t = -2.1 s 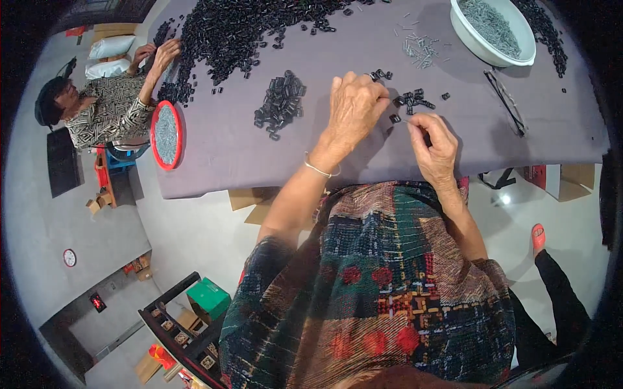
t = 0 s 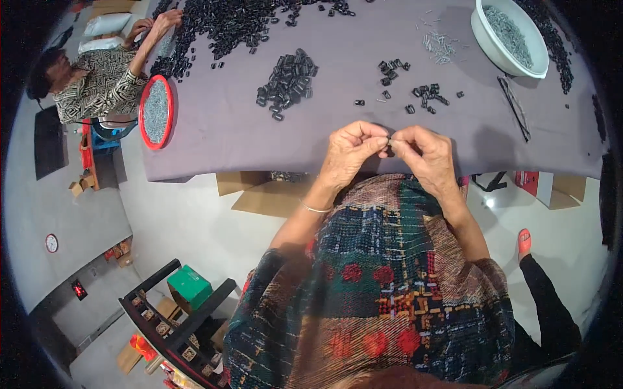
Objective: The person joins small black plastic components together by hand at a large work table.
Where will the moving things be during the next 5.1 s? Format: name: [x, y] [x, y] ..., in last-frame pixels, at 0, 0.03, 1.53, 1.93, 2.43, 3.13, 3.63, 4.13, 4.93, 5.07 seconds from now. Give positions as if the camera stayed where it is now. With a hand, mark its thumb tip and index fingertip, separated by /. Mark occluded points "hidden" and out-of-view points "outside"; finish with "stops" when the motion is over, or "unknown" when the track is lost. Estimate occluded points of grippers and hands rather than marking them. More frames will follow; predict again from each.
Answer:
small black plastic component: [387, 143] [388, 141] [374, 134] [375, 131] [372, 129] [380, 129] [388, 134] stops
small black plastic component: hidden hidden hidden [403, 96] [407, 105] [404, 124] [396, 135] stops
thin silver metal pin: [390, 140] [391, 138] [379, 132] [378, 130] [376, 128] [386, 127] hidden hidden hidden hidden
left hand: [382, 137]/[384, 132] [382, 137]/[384, 132] [367, 133]/[368, 127] [367, 132]/[367, 126] [364, 130]/[367, 124] [371, 128]/[371, 122] [378, 136]/[377, 130] [380, 137]/[378, 130] [381, 139]/[381, 134] [382, 139]/[382, 132]
right hand: [397, 140]/[399, 134] [396, 140]/[398, 135] [400, 79]/[390, 71] [407, 101]/[400, 86] [412, 111]/[405, 93] [406, 132]/[405, 116] [402, 140]/[399, 129] stops

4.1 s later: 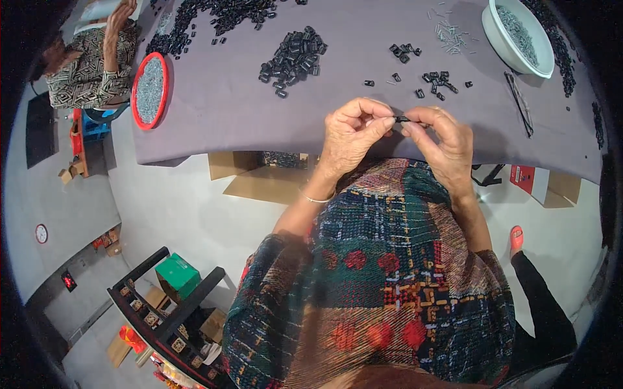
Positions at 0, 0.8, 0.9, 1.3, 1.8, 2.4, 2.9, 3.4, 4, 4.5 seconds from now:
small black plastic component: [397, 119] [396, 120] [399, 121] [397, 120] [397, 119] [394, 117] [393, 113] hidden hidden [349, 81]
small black plastic component: [404, 119] [402, 121] [405, 121] [402, 120] [403, 120] [398, 118] [395, 114] hidden hidden [352, 83]
left hand: [390, 120]/[388, 114] [390, 123]/[389, 118] [391, 122]/[391, 116] [390, 120]/[391, 116] [391, 123]/[392, 118] [391, 127]/[387, 118] [387, 124]/[385, 118] [391, 124]/[384, 121] [388, 121]/[379, 115] [348, 93]/[344, 82]
right hand: [410, 125]/[409, 115] [411, 127]/[408, 118] [412, 127]/[409, 118] [410, 125]/[409, 115] [409, 125]/[407, 116] [403, 122]/[399, 110] [401, 122]/[401, 116] [399, 126]/[400, 120] [399, 124]/[397, 117] [420, 104]/[420, 98]

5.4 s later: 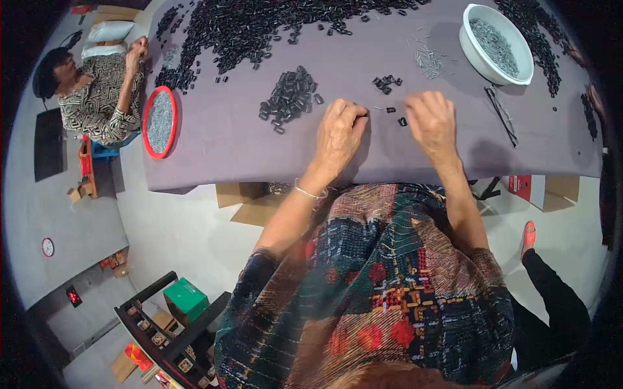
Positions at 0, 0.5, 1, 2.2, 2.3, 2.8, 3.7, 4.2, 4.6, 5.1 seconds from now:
small black plastic component: [390, 110] [390, 110] [390, 110] [386, 117] [383, 121] [364, 139] [372, 139] [374, 148] [375, 153] [376, 161]
thin silver metal pin: [378, 108] [378, 108] [378, 108] [378, 108] [378, 108] [378, 108] [375, 137] [375, 148] [377, 153] [378, 162]
left hand: [362, 121]/[361, 113] [358, 126]/[356, 120] [364, 133]/[361, 126] [368, 130]/[367, 125] [376, 136]/[378, 136] [358, 141]/[362, 138] [365, 140]/[369, 135] [369, 150]/[373, 147] [370, 154]/[374, 153] [372, 161]/[378, 161]
right hand: [411, 111]/[407, 103] [422, 114]/[420, 104] [414, 121]/[413, 108] [395, 123]/[393, 115] [392, 135]/[391, 128] [388, 123]/[387, 114] [384, 139]/[384, 132] [385, 150]/[383, 144] [387, 157]/[386, 150] [385, 162]/[385, 158]

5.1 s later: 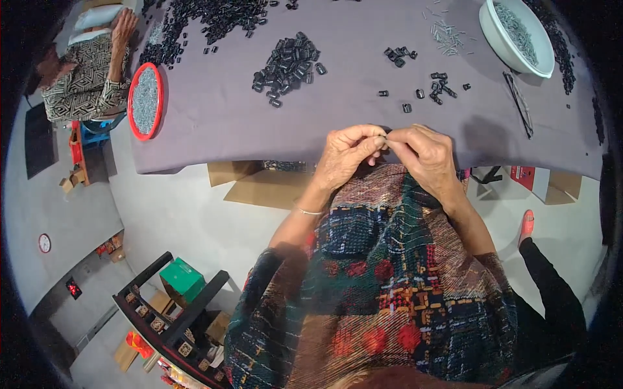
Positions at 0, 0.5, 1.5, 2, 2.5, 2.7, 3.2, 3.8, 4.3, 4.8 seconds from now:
small black plastic component: [384, 139] [377, 129] [389, 125] [389, 129] [388, 129] [388, 129] [386, 129] [386, 131] [384, 127] [381, 126]
small black plastic component: [407, 108] [407, 108] [415, 124] [415, 127] [415, 123] [411, 122] [410, 132] [417, 131] [412, 120] hidden
thin silver metal pin: [386, 140] [380, 128] [394, 125] [396, 130] [394, 129] [394, 129] [392, 129] [393, 132] [390, 127] [387, 126]
left hand: [379, 139]/[385, 139] [369, 129]/[378, 127] [378, 127]/[385, 123] [381, 130]/[386, 125] unknown
right hand: [394, 141]/[394, 136] [422, 113]/[421, 99] [417, 132]/[416, 116] [417, 135]/[417, 117] [416, 131]/[410, 113] [412, 131]/[407, 119] [414, 138]/[413, 123] [422, 136]/[416, 116] [415, 124]/[408, 110] [415, 118]/[412, 106]

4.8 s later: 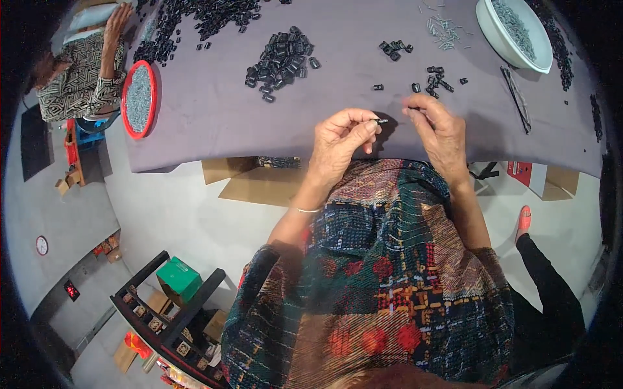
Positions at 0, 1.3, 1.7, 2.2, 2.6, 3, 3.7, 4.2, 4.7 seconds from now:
small black plastic component: [378, 121] [390, 126] [391, 128] [388, 129] [388, 130] [396, 119] [385, 115] hidden hidden
small black plastic component: hidden [401, 127] [398, 128] [394, 128] [394, 129] [400, 120] [389, 115] hidden hidden
left hand: [369, 124]/[375, 119] [382, 129]/[384, 125] [383, 132]/[385, 127] [381, 132]/[383, 125] [381, 134]/[384, 124] [387, 122]/[389, 114] [379, 121]/[379, 113] [385, 119]/[376, 115] [385, 118]/[375, 115]
right hand: [412, 113]/[409, 101] [408, 134]/[405, 119] [406, 133]/[401, 121] [403, 135]/[399, 123] [402, 136]/[398, 123] [406, 121]/[403, 112] [397, 119]/[398, 110] [392, 120]/[394, 115] [391, 121]/[393, 115]

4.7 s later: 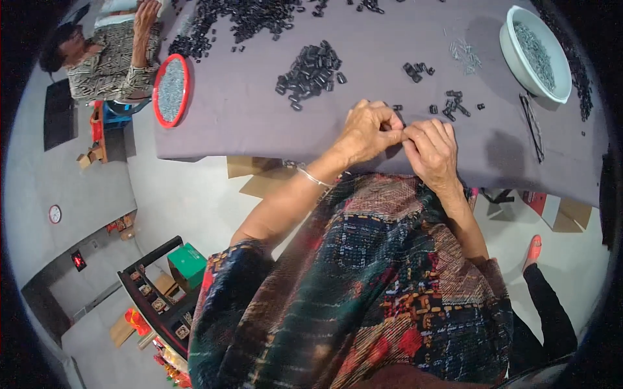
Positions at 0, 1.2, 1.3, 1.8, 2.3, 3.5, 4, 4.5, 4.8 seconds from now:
small black plastic component: [397, 107] [397, 107] [397, 107] [410, 104] [409, 103] [400, 117] [400, 117] hidden hidden
small black plastic component: hidden hidden hidden [403, 66] [403, 66] hidden hidden [422, 98] [424, 104]
thin silver metal pin: hidden hidden hidden hidden hidden hidden [446, 108] [432, 100] [431, 105]
left hand: [402, 135]/[393, 131] [372, 84]/[374, 74] [392, 80]/[392, 69] [402, 111]/[399, 103] [402, 112]/[397, 104] [394, 76]/[398, 71] [397, 77]/[401, 72] [410, 95]/[415, 89] [410, 103]/[415, 95]
right hand: [408, 138]/[409, 134] [437, 88]/[432, 74] [430, 82]/[425, 68] [472, 91]/[472, 83] [459, 71]/[458, 65] [464, 100]/[461, 96] [453, 110]/[451, 103] [438, 103]/[439, 98] [436, 107]/[439, 103]

